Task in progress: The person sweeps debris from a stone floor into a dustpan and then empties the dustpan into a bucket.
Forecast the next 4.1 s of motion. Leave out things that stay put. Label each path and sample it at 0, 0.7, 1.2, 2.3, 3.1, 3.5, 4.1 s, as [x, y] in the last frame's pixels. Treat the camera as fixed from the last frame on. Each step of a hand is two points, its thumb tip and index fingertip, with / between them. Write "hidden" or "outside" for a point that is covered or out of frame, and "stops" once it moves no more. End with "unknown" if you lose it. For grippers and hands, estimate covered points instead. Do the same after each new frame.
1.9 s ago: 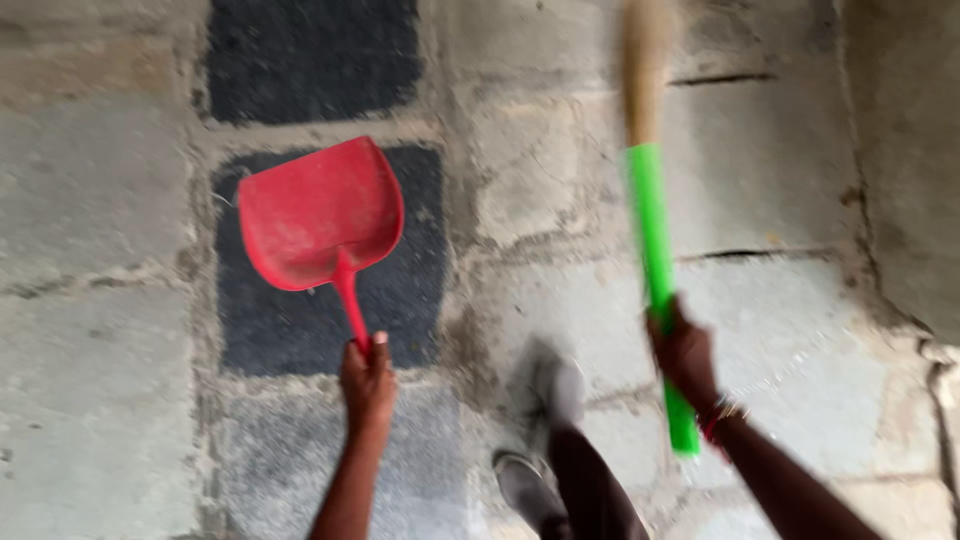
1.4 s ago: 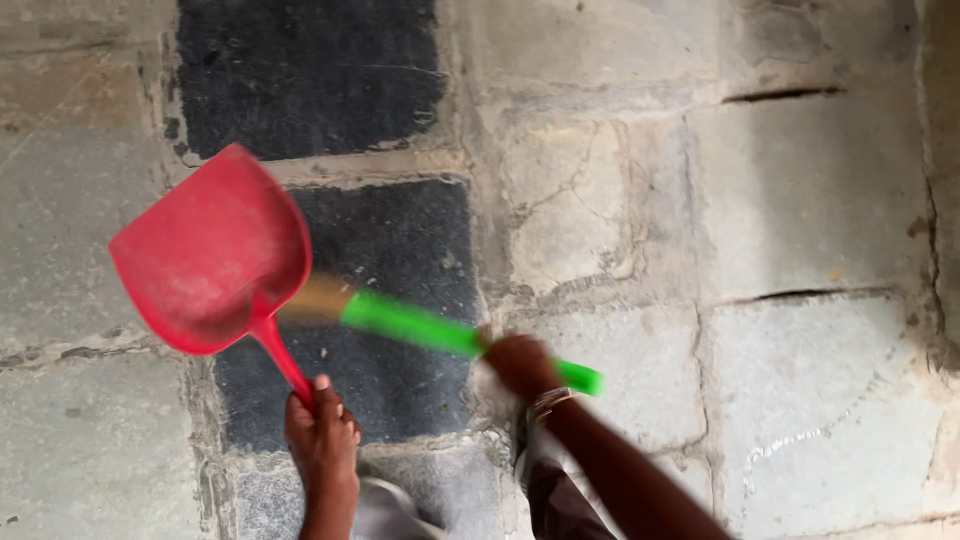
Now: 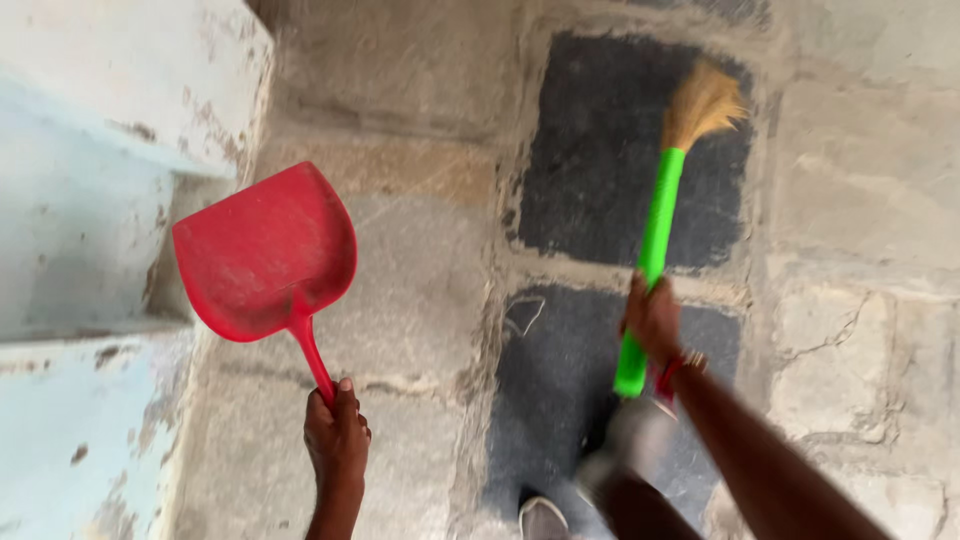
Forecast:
red plastic dustpan: [270, 262] [296, 14] outside outside outside outside outside
grass broom with green handle: [667, 180] [573, 83] [377, 88] outside outside outside [711, 39]
left hand: [346, 378]/[351, 398] [369, 158]/[371, 178] [299, 49]/[302, 71] outside outside outside outside
right hand: [636, 277]/[643, 290] [586, 179]/[606, 182] [464, 141]/[464, 117] outside outside [680, 44]/[679, 70] [660, 98]/[664, 122]

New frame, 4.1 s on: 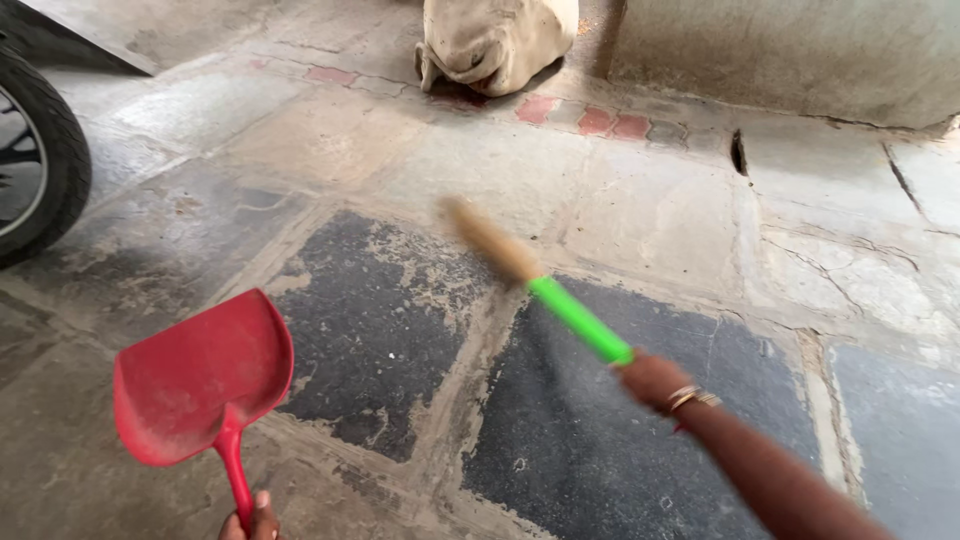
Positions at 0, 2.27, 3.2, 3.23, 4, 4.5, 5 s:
red plastic dustpan: [207, 386] [335, 322] [99, 391] [73, 404] outside outside outside
grass broom with green handle: [555, 297] [759, 290] [529, 276] [485, 290] [237, 278] outside outside
left hand: [267, 486]/[267, 516] [363, 411]/[360, 442] [187, 492]/[206, 523] [172, 503]/[192, 532] outside outside outside
right hand: [615, 364]/[631, 365] [762, 388]/[775, 409] [594, 386]/[604, 382] [572, 403]/[579, 394] [336, 328]/[361, 324] [230, 491]/[214, 472] [154, 530]/[188, 503]

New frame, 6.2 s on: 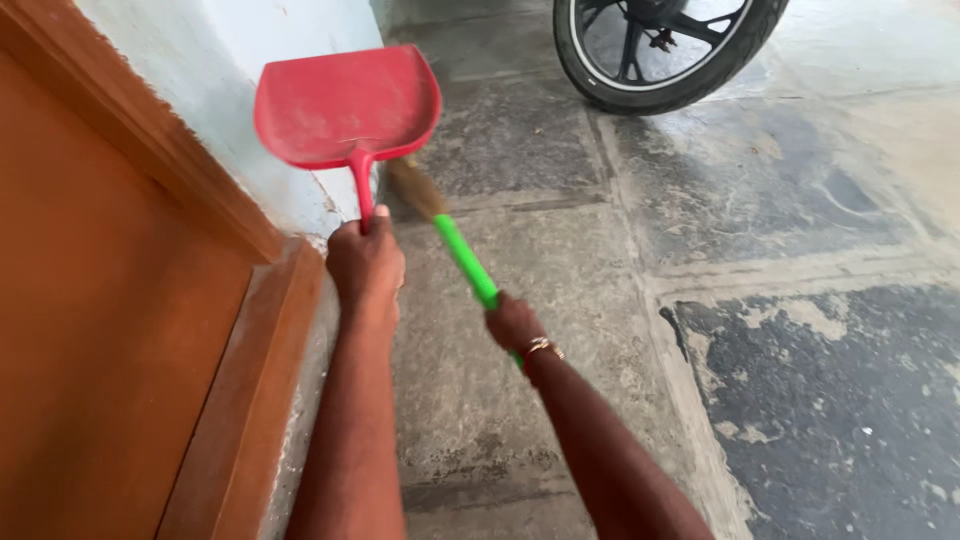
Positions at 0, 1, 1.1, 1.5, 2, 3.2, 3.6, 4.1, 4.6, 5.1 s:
red plastic dustpan: [350, 116] [609, 105] [608, 119] [616, 104] [765, 115] outside outside outside outside outside
grass broom with green handle: [454, 240] [881, 302] outside [942, 281] outside outside outside outside [654, 368] outside
left hand: [376, 206]/[378, 236] [565, 208]/[561, 231] [563, 210]/[556, 231] [555, 199]/[544, 218] [672, 209]/[655, 232] outside outside outside outside outside
right hand: [488, 309]/[495, 305] [860, 396]/[875, 401] [920, 402]/[918, 420] [926, 406]/[949, 398] outside outside outside outside [820, 461]/[779, 426] [840, 426]/[840, 408]

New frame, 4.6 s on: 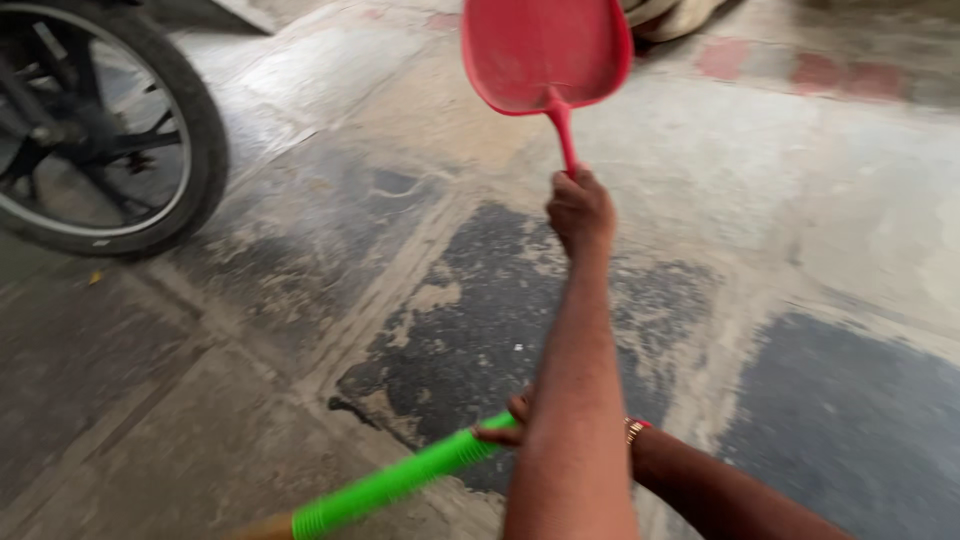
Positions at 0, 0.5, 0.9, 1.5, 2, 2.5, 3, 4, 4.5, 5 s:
red plastic dustpan: [547, 52] [492, 69] [443, 58] [206, 158] [226, 178] [394, 137] [483, 132] [642, 113] [713, 122] [657, 96]
grass broom with green handle: [353, 499] [515, 196] [425, 233] [372, 158] [475, 152] [695, 114] [852, 167] outside outside outside
left hand: [583, 166]/[582, 183] [536, 164]/[536, 179] [484, 153]/[487, 172] [295, 259]/[302, 283] [291, 290]/[303, 307] [422, 247]/[426, 264] [497, 240]/[497, 258] [624, 229]/[623, 248] [676, 239]/[665, 264] [643, 215]/[638, 245]
right hand: [525, 429]/[481, 434] [536, 363]/[526, 351] [545, 282]/[547, 277] [430, 221]/[438, 209] [496, 200]/[505, 199] [664, 187]/[684, 190] [834, 226]/[840, 242] outside outside outside

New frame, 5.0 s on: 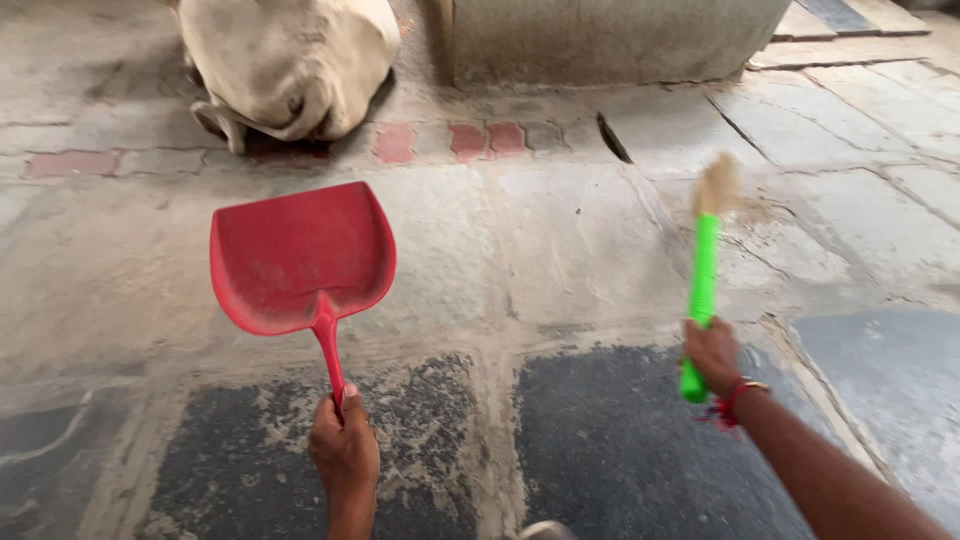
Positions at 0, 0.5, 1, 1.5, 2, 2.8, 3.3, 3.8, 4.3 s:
red plastic dustpan: [305, 266] [254, 268] [216, 263] [246, 84] [332, 19] [387, 70] [492, 55] [616, 50] [579, 70]
grass broom with green handle: [705, 247] [574, 237] [474, 178] [607, 143] [532, 148] [664, 162] [749, 205] [803, 330] [786, 355]
left hand: [348, 386]/[361, 411] [294, 394]/[306, 420] [254, 400]/[252, 416] [246, 194]/[256, 224] [334, 97]/[338, 117] [361, 131]/[359, 143] [462, 112]/[457, 121] [576, 106]/[570, 117] [546, 123]/[539, 132]
right hand: [687, 319]/[693, 335] [619, 293]/[625, 290] [509, 236]/[515, 239] [590, 192]/[593, 205] [575, 198]/[575, 184] [669, 212]/[679, 220] [751, 268]/[761, 275] [915, 467]/[928, 452] [953, 528]/[959, 493]

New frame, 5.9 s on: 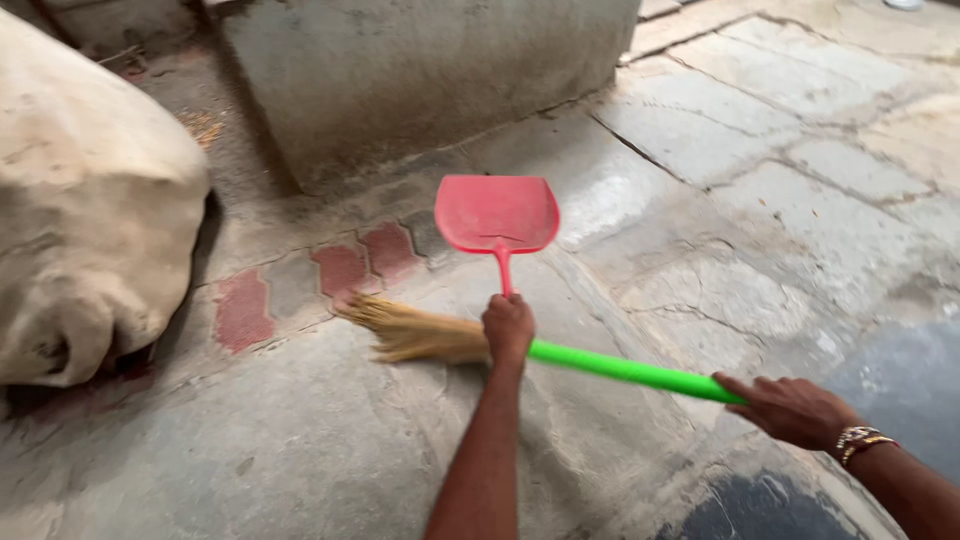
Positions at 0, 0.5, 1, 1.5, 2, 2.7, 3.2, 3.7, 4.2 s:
red plastic dustpan: [498, 219] [458, 197] [436, 208] [478, 195] [447, 206] [441, 196] [449, 175] [364, 179] [483, 110]
grass broom with green handle: [562, 355] [544, 310] [527, 265] [597, 265] [721, 238] [568, 231] [511, 228] [587, 189] [613, 197]
left hand: [515, 293]/[511, 306] [484, 270]/[477, 272] [491, 283]/[484, 290] [486, 262]/[493, 288] [460, 276]/[468, 302] [459, 267]/[460, 285] [459, 248]/[462, 269] [356, 278]/[355, 295] [453, 190]/[451, 211]

